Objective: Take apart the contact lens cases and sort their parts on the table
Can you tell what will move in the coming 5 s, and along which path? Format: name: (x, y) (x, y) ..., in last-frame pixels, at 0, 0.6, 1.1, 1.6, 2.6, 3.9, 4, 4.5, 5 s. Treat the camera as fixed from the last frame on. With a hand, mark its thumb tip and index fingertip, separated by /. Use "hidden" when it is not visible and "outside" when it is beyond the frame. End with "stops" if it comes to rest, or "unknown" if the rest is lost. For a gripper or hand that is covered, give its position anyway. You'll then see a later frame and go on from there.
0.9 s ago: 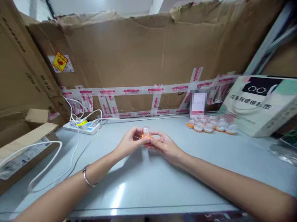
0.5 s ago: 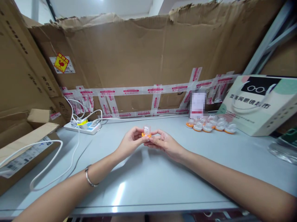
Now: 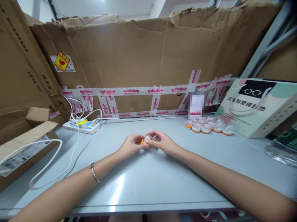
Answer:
clear plastic dome cap: (148, 139) (146, 140) (146, 140) (146, 139) (146, 140) (144, 119) (144, 120) (142, 128) (143, 132)
orange lens case ring: (143, 142) (143, 143) (144, 144) (144, 143) (143, 144) (141, 129) (143, 131) (139, 133) (140, 137)
left hand: (150, 147)/(148, 141) (150, 150)/(146, 144) (148, 148)/(148, 145) (147, 147)/(148, 144) (147, 148)/(147, 148) (148, 132)/(146, 127) (147, 134)/(147, 128) (145, 136)/(144, 132) (146, 141)/(145, 137)
right hand: (145, 142)/(146, 137) (143, 145)/(148, 140) (144, 145)/(148, 141) (144, 144)/(145, 139) (142, 143)/(144, 140) (139, 129)/(146, 121) (140, 129)/(144, 123) (140, 136)/(142, 131) (141, 142)/(141, 132)

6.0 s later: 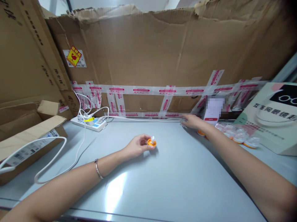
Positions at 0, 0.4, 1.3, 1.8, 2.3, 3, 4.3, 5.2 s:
orange lens case ring: (152, 144) (151, 143) (155, 150) (153, 149) stops
white lens holder stem: (153, 139) (152, 138) (163, 132) (158, 138) (154, 138) (155, 141) (146, 128) (142, 129)
white lens basket flap: hidden hidden hidden hidden hidden hidden (162, 133) (167, 128)
left hand: (157, 149)/(154, 142) (156, 147)/(155, 141) (157, 157)/(158, 148) (153, 140)/(156, 133) (154, 142)/(157, 136) (152, 145)/(155, 143) (148, 132)/(149, 129) (143, 129)/(146, 127)
right hand: (182, 122)/(180, 118) (153, 141)/(150, 136) (162, 134)/(159, 128) (161, 140)/(160, 139) (158, 140)/(154, 135) (156, 141)/(150, 140) (160, 130)/(161, 130) (169, 124)/(169, 127)

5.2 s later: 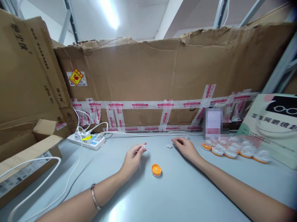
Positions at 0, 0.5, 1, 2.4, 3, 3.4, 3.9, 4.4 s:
white lens holder stem: (144, 147) (155, 155) (158, 155) (149, 149) (157, 157) (172, 140) (190, 148) (190, 150)
white lens basket flap: hidden hidden hidden (173, 142) (171, 145) (170, 147) stops
left hand: (145, 147)/(148, 145) (153, 157)/(156, 155) (153, 157)/(159, 152) (147, 151)/(152, 149) (155, 160)/(153, 153) (157, 162)/(154, 156) (162, 178)/(156, 162) (159, 177)/(156, 168)
right hand: (172, 139)/(172, 143) (156, 154)/(154, 155) (159, 154)/(157, 156) (173, 142)/(175, 144) (161, 154)/(159, 151) (174, 140)/(175, 139) (189, 148)/(190, 147) (160, 172)/(160, 162)

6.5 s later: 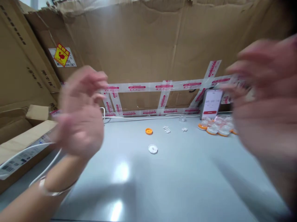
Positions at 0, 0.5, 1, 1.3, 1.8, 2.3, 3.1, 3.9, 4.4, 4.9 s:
tiny white gear: hidden hidden hidden hidden hidden hidden hidden (112, 138) (107, 143) (108, 144)

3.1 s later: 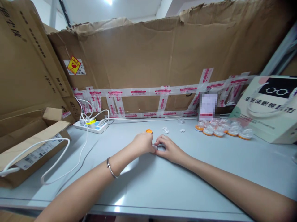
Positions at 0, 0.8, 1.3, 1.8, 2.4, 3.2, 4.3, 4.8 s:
tiny white gear: hidden (116, 135) (112, 140) (118, 142) (126, 144) stops
left hand: (153, 149)/(151, 148) (116, 135)/(118, 138) (113, 139)/(115, 140) (155, 150)/(156, 151) (154, 143)/(154, 145) (108, 143)/(109, 144) (147, 145)/(147, 145) (115, 142)/(115, 142)

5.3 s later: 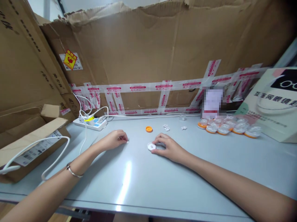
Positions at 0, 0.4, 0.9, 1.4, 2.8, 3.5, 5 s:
left hand: (126, 141)/(127, 142) (132, 138)/(132, 140) (152, 147)/(148, 148) (151, 147)/(148, 150) (106, 133)/(106, 135) (152, 152)/(154, 146) (131, 133)/(133, 135)
right hand: (153, 151)/(152, 147) (152, 151)/(152, 146) (152, 151)/(152, 147) (154, 150)/(153, 148) (151, 153)/(152, 147) (156, 159)/(153, 138) (163, 137)/(158, 134)

